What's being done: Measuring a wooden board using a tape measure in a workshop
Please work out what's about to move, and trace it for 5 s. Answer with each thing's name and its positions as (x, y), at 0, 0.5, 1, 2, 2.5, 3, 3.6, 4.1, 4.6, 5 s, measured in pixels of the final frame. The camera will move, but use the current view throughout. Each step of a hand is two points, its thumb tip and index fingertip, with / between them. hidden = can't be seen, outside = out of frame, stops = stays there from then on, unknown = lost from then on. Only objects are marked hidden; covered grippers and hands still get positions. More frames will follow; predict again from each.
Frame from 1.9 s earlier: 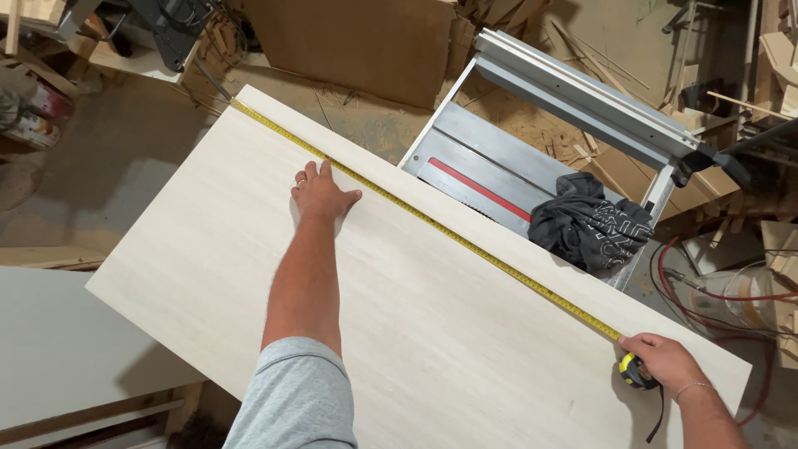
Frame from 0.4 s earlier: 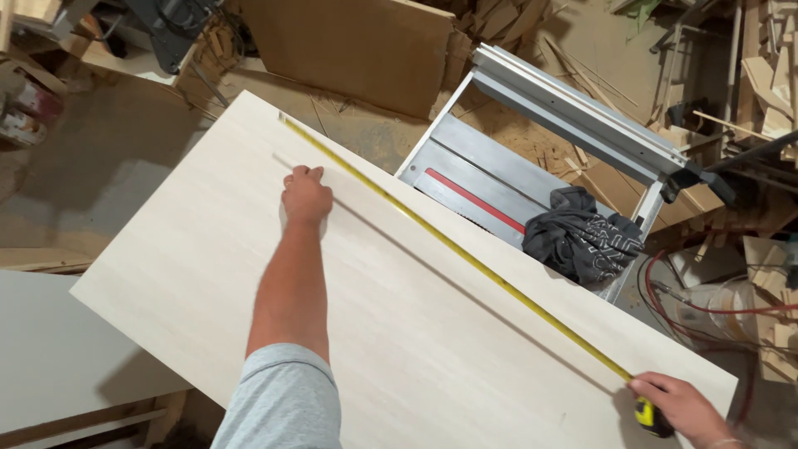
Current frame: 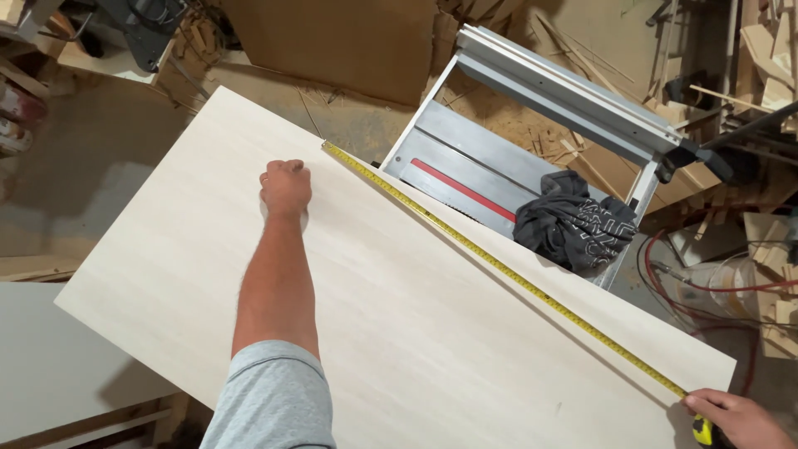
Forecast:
yellow and black tape measure: (707, 430) (703, 433) (701, 429) (738, 432) (738, 433) (729, 431) (654, 433) (584, 446) (580, 445) (576, 445)
left hand: (300, 171)/(303, 166) (315, 170)/(304, 169) (318, 171)/(305, 170) unknown
right hand: (685, 394)/(684, 404) (680, 397)/(680, 409) (679, 396)/(676, 407) (714, 397)/(718, 402) (733, 399)/(732, 405) (728, 392)/(730, 409) (642, 401)/(638, 402) (587, 421)/(581, 433) unknown

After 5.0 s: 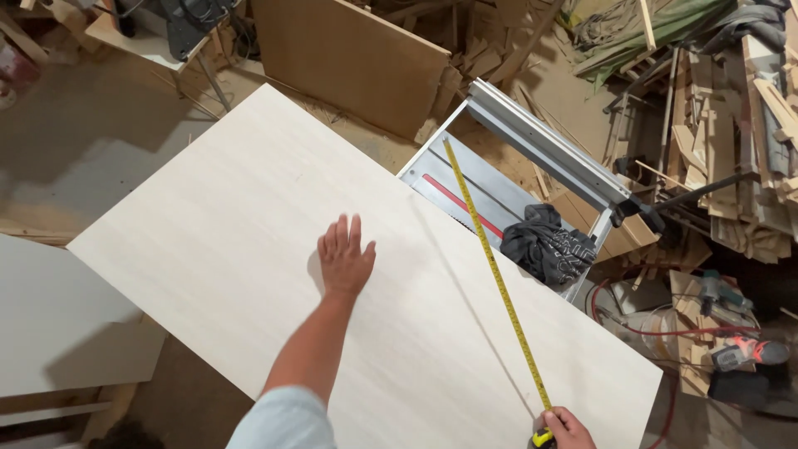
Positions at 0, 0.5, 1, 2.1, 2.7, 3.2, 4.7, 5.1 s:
yellow and black tape measure: (544, 439) outside outside outside outside outside outside outside
left hand: (375, 244)/(358, 216) (425, 316)/(434, 309) (538, 448)/(542, 414) outside/(649, 428) outside/(651, 430) outside/(648, 426) outside/(641, 436) outside
right hand: (547, 408)/(540, 420) outside outside outside outside outside outside outside

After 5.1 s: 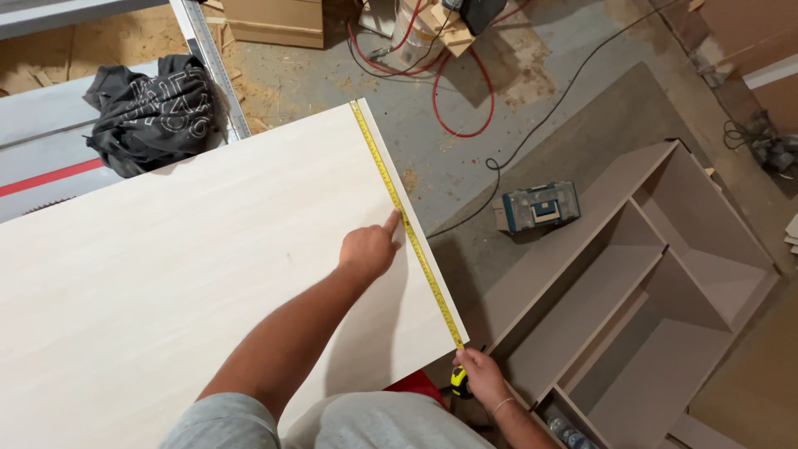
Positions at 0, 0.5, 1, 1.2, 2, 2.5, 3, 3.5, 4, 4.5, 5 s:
left hand: (398, 241)/(397, 209) (395, 244)/(396, 211) (397, 233)/(396, 210) (396, 233)/(395, 210) (393, 232)/(396, 209) (392, 230)/(392, 207) (386, 229)/(390, 210) stops

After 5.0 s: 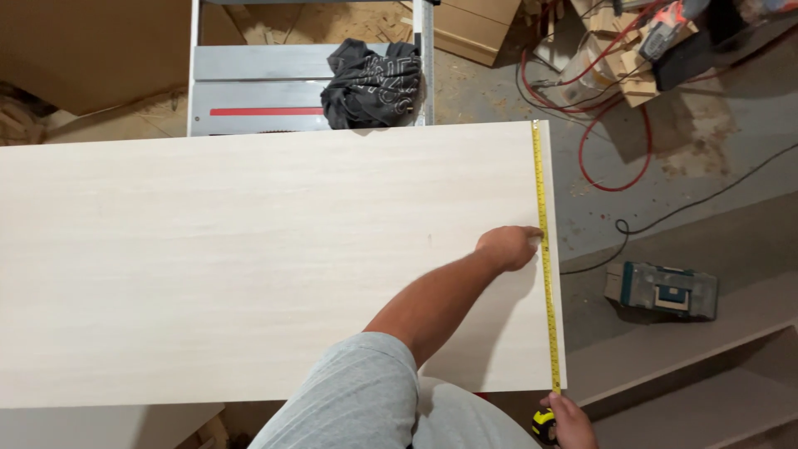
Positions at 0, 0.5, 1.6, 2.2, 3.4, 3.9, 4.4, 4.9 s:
yellow and black tape measure: (545, 424) (545, 427) (545, 427) (545, 427) (541, 310) (544, 277) (542, 273) (541, 281)
left hand: (534, 242)/(541, 232) (533, 246)/(541, 234) (534, 246)/(543, 236) (533, 246)/(542, 236) (527, 245)/(534, 231) (528, 241)/(537, 228) (508, 238)/(517, 220) (368, 248)/(366, 230)
right hand: (556, 392)/(542, 405) (556, 395)/(541, 408) (557, 395)/(541, 409) (556, 396)/(541, 410) (543, 285)/(546, 267) (543, 249)/(538, 227) (537, 243)/(533, 224) (528, 257)/(530, 230)

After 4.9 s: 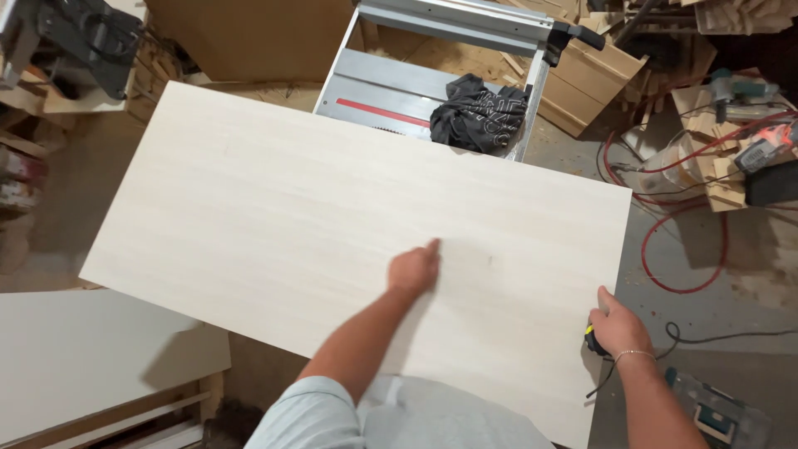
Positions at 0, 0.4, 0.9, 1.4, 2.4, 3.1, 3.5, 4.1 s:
left hand: (437, 257)/(438, 240) (319, 242)/(308, 228) (250, 280)/(222, 271) unknown
right hand: (589, 312)/(596, 288) (592, 312)/(604, 290) (585, 322)/(604, 292) (571, 364)/(587, 295) (562, 360)/(584, 298) (568, 357)/(589, 297) (571, 361)/(592, 291) (570, 352)/(589, 288)

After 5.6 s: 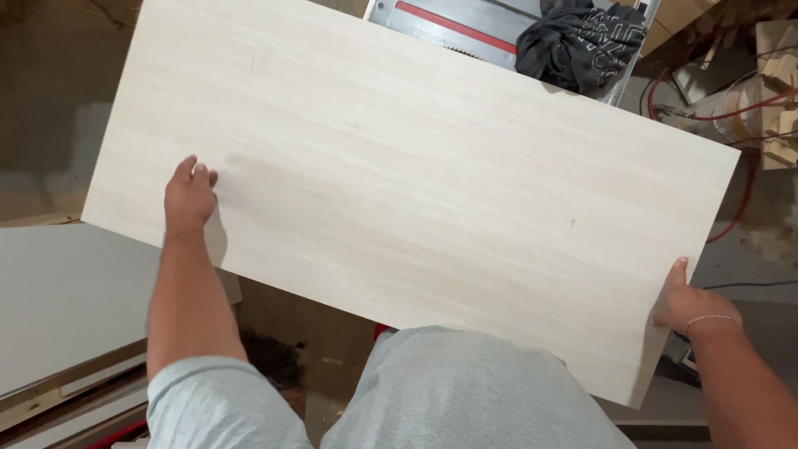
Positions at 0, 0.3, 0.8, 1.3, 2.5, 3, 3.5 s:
yellow and black tape measure: hidden hidden hidden (583, 296) (519, 37) outside (498, 9)
left hand: (197, 167)/(194, 159) (181, 221)/(182, 217) (198, 224)/(188, 225) (488, 264)/(492, 223) (494, 175)/(482, 128) stops
right hand: (652, 321)/(685, 254) (660, 324)/(688, 259) (655, 319)/(686, 255) (583, 270)/(614, 250) (511, 41)/(519, 24) outside (527, 46)/(529, 40)

